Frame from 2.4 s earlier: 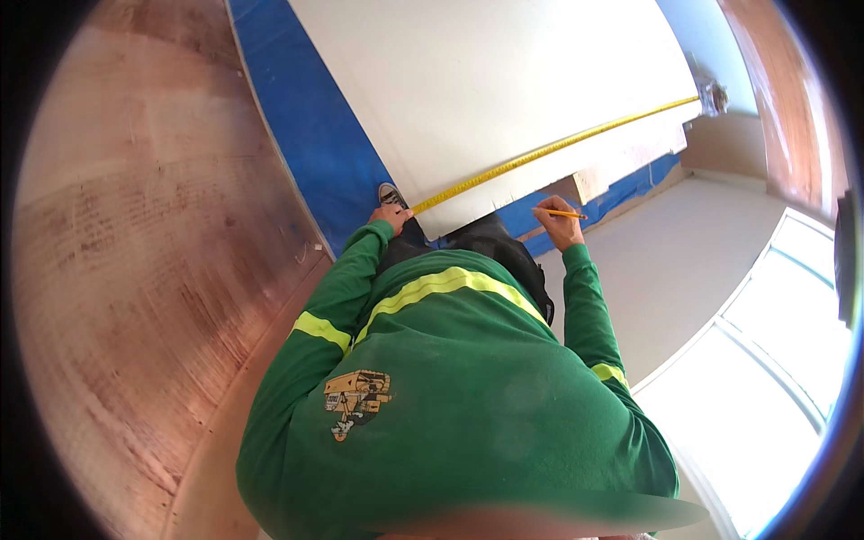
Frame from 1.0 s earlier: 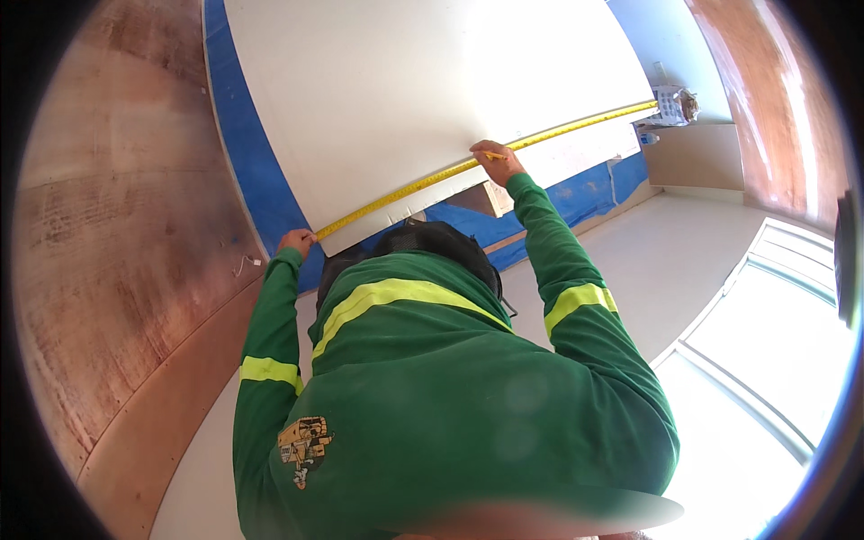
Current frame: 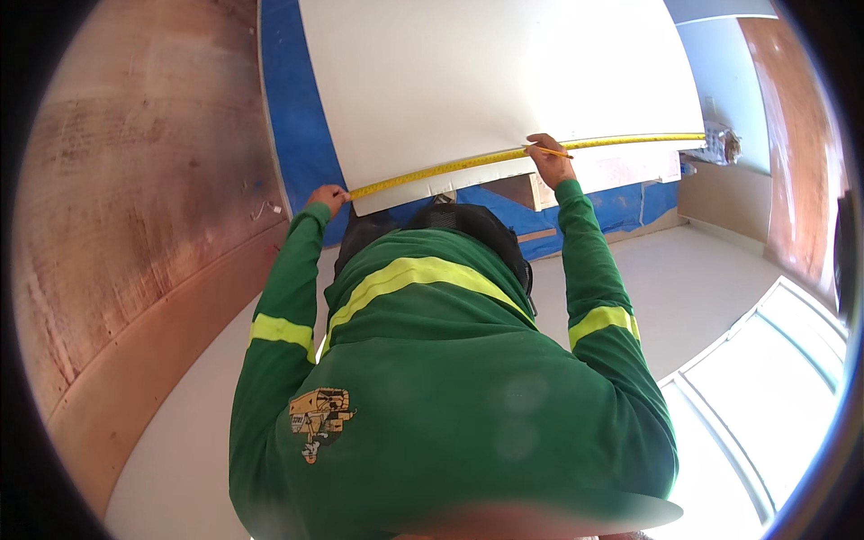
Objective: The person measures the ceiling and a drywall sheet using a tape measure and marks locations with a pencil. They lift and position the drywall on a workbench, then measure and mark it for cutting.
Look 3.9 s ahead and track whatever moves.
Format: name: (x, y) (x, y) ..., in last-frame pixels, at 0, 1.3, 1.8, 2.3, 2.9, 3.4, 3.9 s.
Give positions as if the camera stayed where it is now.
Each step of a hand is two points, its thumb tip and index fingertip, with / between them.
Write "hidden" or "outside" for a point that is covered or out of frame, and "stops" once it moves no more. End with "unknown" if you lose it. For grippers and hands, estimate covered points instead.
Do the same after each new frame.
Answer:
yellow-orange pencil: (552, 153) (528, 143) stops
right hand: (529, 148)/(527, 143) (506, 151)/(507, 150) stops

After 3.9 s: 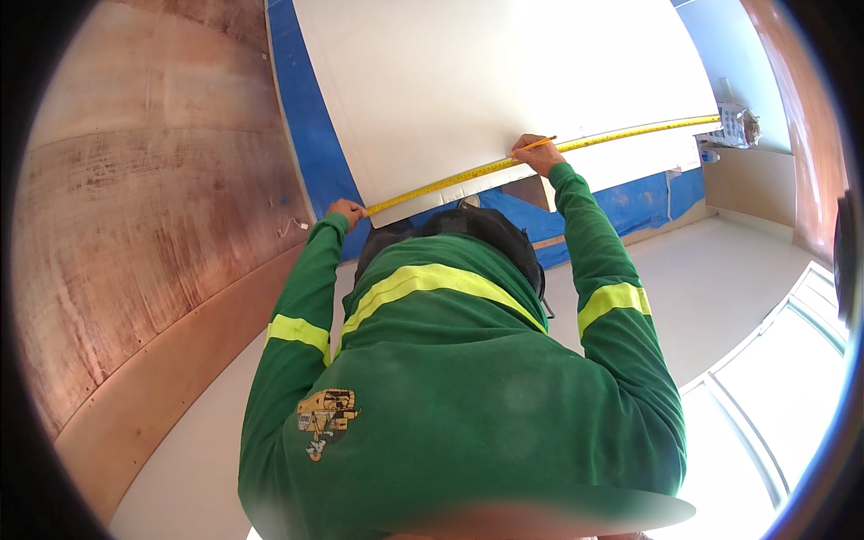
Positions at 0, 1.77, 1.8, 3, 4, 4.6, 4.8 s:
red tape measure with yellow blade: (493, 167) (301, 220) (296, 222) hidden (229, 56) outside outside
yellow-orange pencil: (536, 143) (481, 195) (477, 194) hidden outside outside outside
left hand: (365, 213)/(362, 212) (315, 200)/(320, 206) (311, 204)/(316, 209) (276, 187)/(280, 191) (253, 57)/(250, 62) outside outside
right hand: (516, 153)/(516, 153) (471, 190)/(485, 180) (466, 190)/(482, 179) (447, 199)/(468, 203) outside outside outside

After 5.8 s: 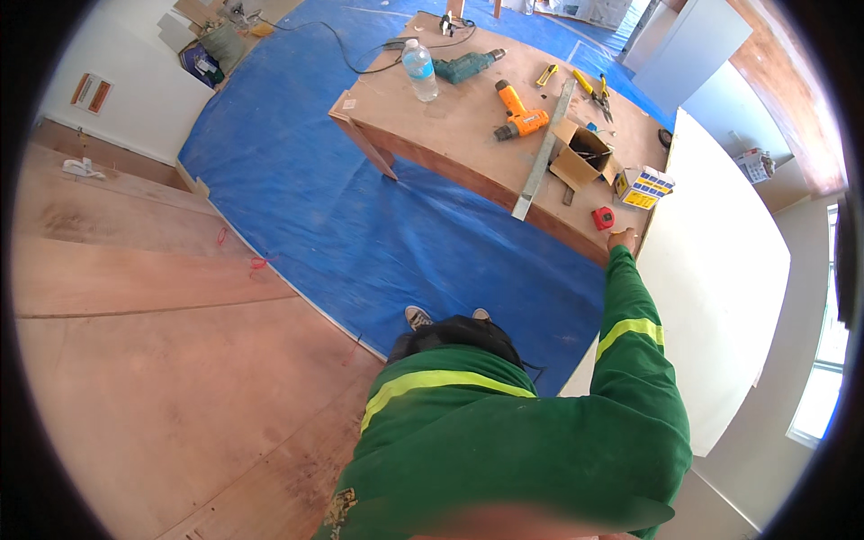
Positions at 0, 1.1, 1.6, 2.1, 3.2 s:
left hand: (377, 389)/(374, 388) (154, 196)/(161, 187) (179, 120)/(180, 108) (269, 152)/(271, 154) (295, 66)/(298, 69)
right hand: (610, 231)/(627, 226) (486, 252)/(496, 239) (368, 143)/(371, 129) (346, 124)/(355, 117) (308, 172)/(313, 175)

